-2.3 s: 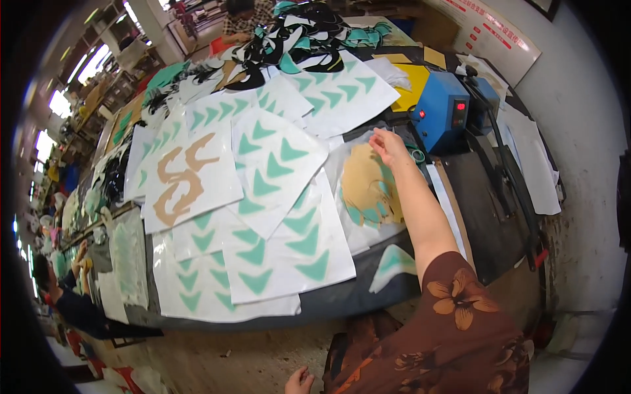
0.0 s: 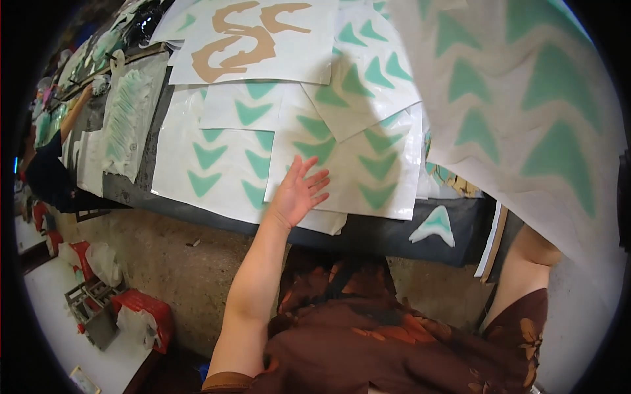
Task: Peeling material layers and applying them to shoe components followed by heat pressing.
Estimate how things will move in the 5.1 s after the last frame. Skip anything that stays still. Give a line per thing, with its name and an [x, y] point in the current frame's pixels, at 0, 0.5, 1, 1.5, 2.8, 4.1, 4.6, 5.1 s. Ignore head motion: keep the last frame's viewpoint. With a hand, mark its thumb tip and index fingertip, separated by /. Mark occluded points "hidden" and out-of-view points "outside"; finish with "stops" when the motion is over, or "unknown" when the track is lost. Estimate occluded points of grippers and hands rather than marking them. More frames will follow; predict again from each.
white backing sheet with green chevrons: [513, 84] [396, 147] [332, 158] stops
green chevron piece: [560, 153] [451, 232] [351, 199] [354, 200] [351, 195] stops
green chevron piece: [554, 79] [473, 158] [359, 171] stops
green chevron piece: [537, 15] [488, 78] [368, 143] stops
left hand: [295, 156]/[318, 160] [271, 190]/[280, 164] [230, 195]/[230, 186] [277, 218]/[275, 208] [334, 233]/[330, 214] [302, 211]/[308, 209] [308, 234]/[305, 233] [315, 222]/[314, 218]

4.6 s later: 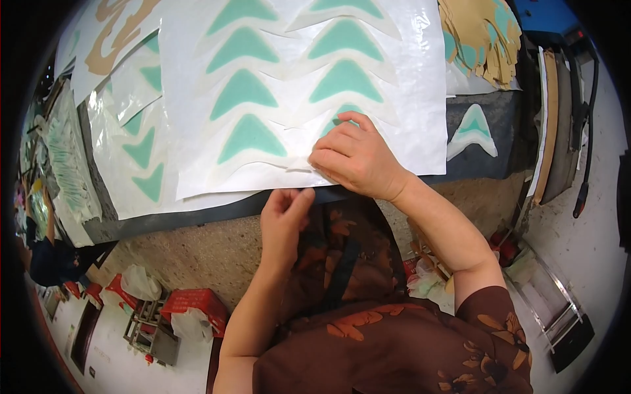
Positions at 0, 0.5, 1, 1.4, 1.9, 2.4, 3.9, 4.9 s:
green chevron piece: [343, 113] [345, 115] [344, 115] [345, 116] [344, 117] [346, 117] [328, 139] [346, 116]
left hand: [300, 193]/[297, 190] [306, 171]/[302, 167] [295, 167]/[293, 168] [301, 174]/[295, 172] [306, 176]/[311, 179] [307, 176]/[307, 175] [314, 192]/[315, 196] [287, 169]/[284, 166]
right hand: [323, 165]/[320, 161] [324, 164]/[323, 162] [324, 165]/[324, 164] [324, 164]/[323, 162] [320, 165]/[319, 162] [312, 175]/[309, 166] [322, 132]/[323, 135] [321, 156]/[320, 152]

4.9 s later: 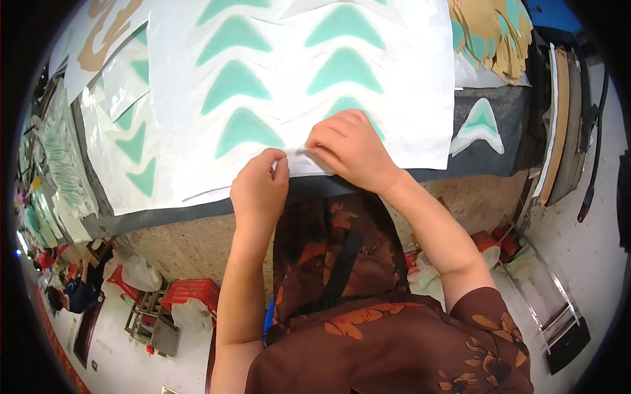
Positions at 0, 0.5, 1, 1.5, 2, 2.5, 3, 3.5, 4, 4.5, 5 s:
white backing sheet with green chevrons: [291, 69] [291, 65] [291, 65] [290, 61] [298, 50] [295, 60] stops
green chevron piece: [345, 106] [346, 110] [350, 122] [363, 111] [390, 41] [364, 126] [345, 145] [342, 157] [341, 153] [343, 149] hidden
green chevron piece: [345, 70] [345, 70] [345, 70] [348, 63] [343, 61] [337, 59] [331, 94] [338, 95] [358, 99] [352, 107] [359, 121]
green chevron piece: [345, 26] [345, 26] [345, 26] [345, 26] [332, 14] [317, 3] [340, 48] [340, 48] [340, 48] [340, 48] [341, 79]
left hand: [282, 163]/[280, 159] [314, 143]/[313, 141] [324, 116]/[334, 116] [332, 127]/[348, 102] [333, 60]/[345, 24] [339, 148]/[338, 106] [342, 150]/[334, 134] [347, 151]/[341, 130] [339, 130]/[343, 121] [343, 125]/[339, 110] [347, 135]/[335, 109]
right hand: [318, 149]/[317, 145] [350, 120]/[352, 114] [378, 125]/[376, 112] [404, 109]/[402, 97] [377, 111]/[373, 94] [458, 78]/[450, 69] [352, 132]/[343, 104] [344, 121]/[343, 110] [366, 123]/[365, 113] [360, 121]/[355, 103] [353, 84]/[322, 72]

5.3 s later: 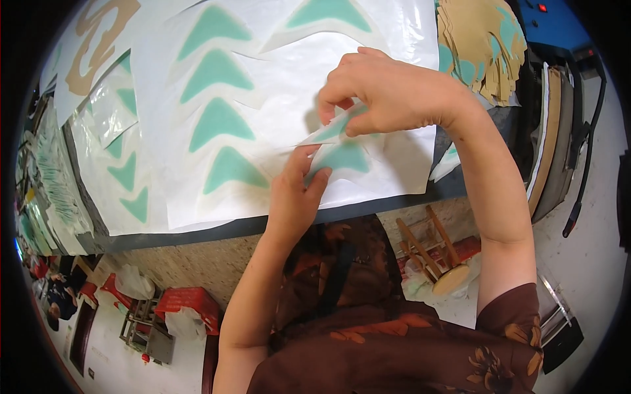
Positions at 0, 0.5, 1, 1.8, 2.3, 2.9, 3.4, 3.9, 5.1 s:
green chevron piece: [343, 158] [335, 155] [318, 163] [317, 158] hidden hidden hidden hidden hidden
green chevron piece: [333, 128] [432, 127] [323, 120] [347, 110] [362, 105] [365, 88] [340, 107] hidden hidden
green chevron piece: [328, 10] [328, 10] [328, 10] [328, 10] [311, 22] [345, 17] [346, 68] [279, 106] [471, 152]
left hand: [326, 170]/[318, 153] [318, 160]/[321, 158] [312, 147]/[324, 143] [307, 142]/[320, 136] [338, 113]/[338, 105] [339, 102]/[336, 94] [347, 88]/[354, 78] [211, 171]/[216, 127] [230, 241]/[234, 224]
right hand: [357, 125]/[338, 117] [425, 155]/[421, 152] [335, 161]/[331, 148] [328, 145]/[315, 137] [328, 8]/[303, 1] outside [384, 99]/[364, 84] [232, 113]/[182, 70] [479, 275]/[484, 266]

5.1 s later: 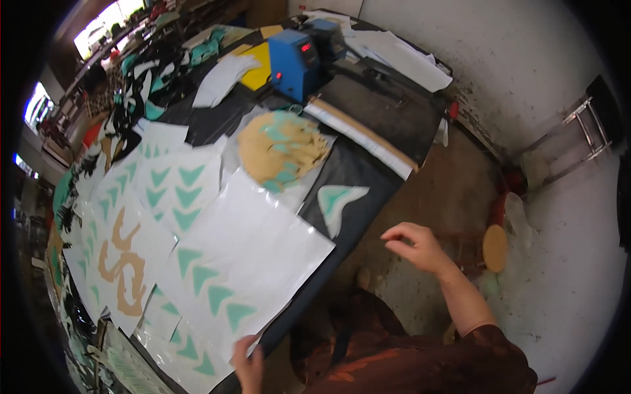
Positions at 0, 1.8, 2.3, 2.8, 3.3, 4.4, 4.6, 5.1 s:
heat press upper plate with lever: [380, 108] [399, 71] [421, 68] [447, 66] stops
white paper sheet with tan shoe pieces: [360, 141] [360, 141] [360, 141] [360, 141] [395, 117] [429, 121] [438, 130] [438, 144]
left hand: [258, 350]/[254, 338] outside [366, 236]/[334, 247] [381, 202]/[375, 177] [382, 170]/[385, 160] [407, 181]/[413, 165] [416, 198]/[419, 185] [404, 244]/[393, 234]
right hand: [391, 245]/[388, 238] outside unknown

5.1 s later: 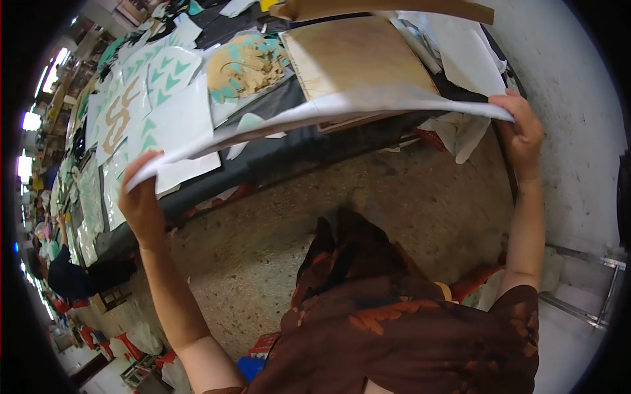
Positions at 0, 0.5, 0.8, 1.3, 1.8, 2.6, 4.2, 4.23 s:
white paper sheet with tan shoe pieces: [325, 108] [145, 159] [128, 209] [110, 211] [96, 154] [141, 100] [158, 77] [159, 76]
left hand: [152, 168]/[148, 156] [56, 233]/[55, 228] [86, 290]/[85, 285] [91, 301]/[88, 297] [69, 223]/[68, 219] [97, 122]/[100, 120] [125, 126]/[128, 125] [126, 124]/[129, 123]
right hand: [496, 110]/[492, 97] outside [173, 70]/[167, 58] [135, 96]/[133, 92] [144, 39]/[151, 31] [168, 22]/[177, 22] [197, 23]/[202, 23] [199, 20]/[203, 20]

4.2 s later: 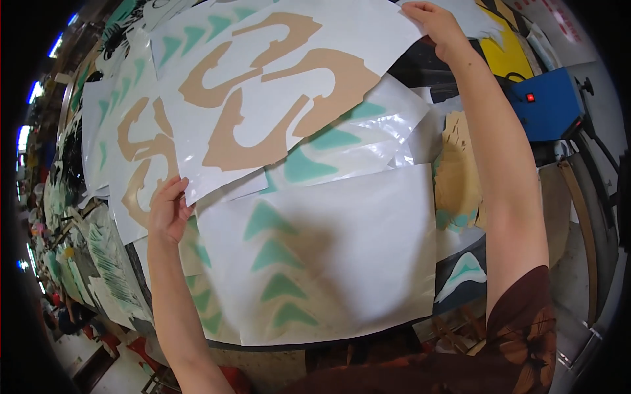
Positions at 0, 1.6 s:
white paper sheet with tan shoe pieces: [273, 84] [324, 50]
left hand: [183, 179]/[187, 175] [197, 98]/[208, 83]
right hand: [404, 10]/[404, 12] [392, 73]/[382, 49]

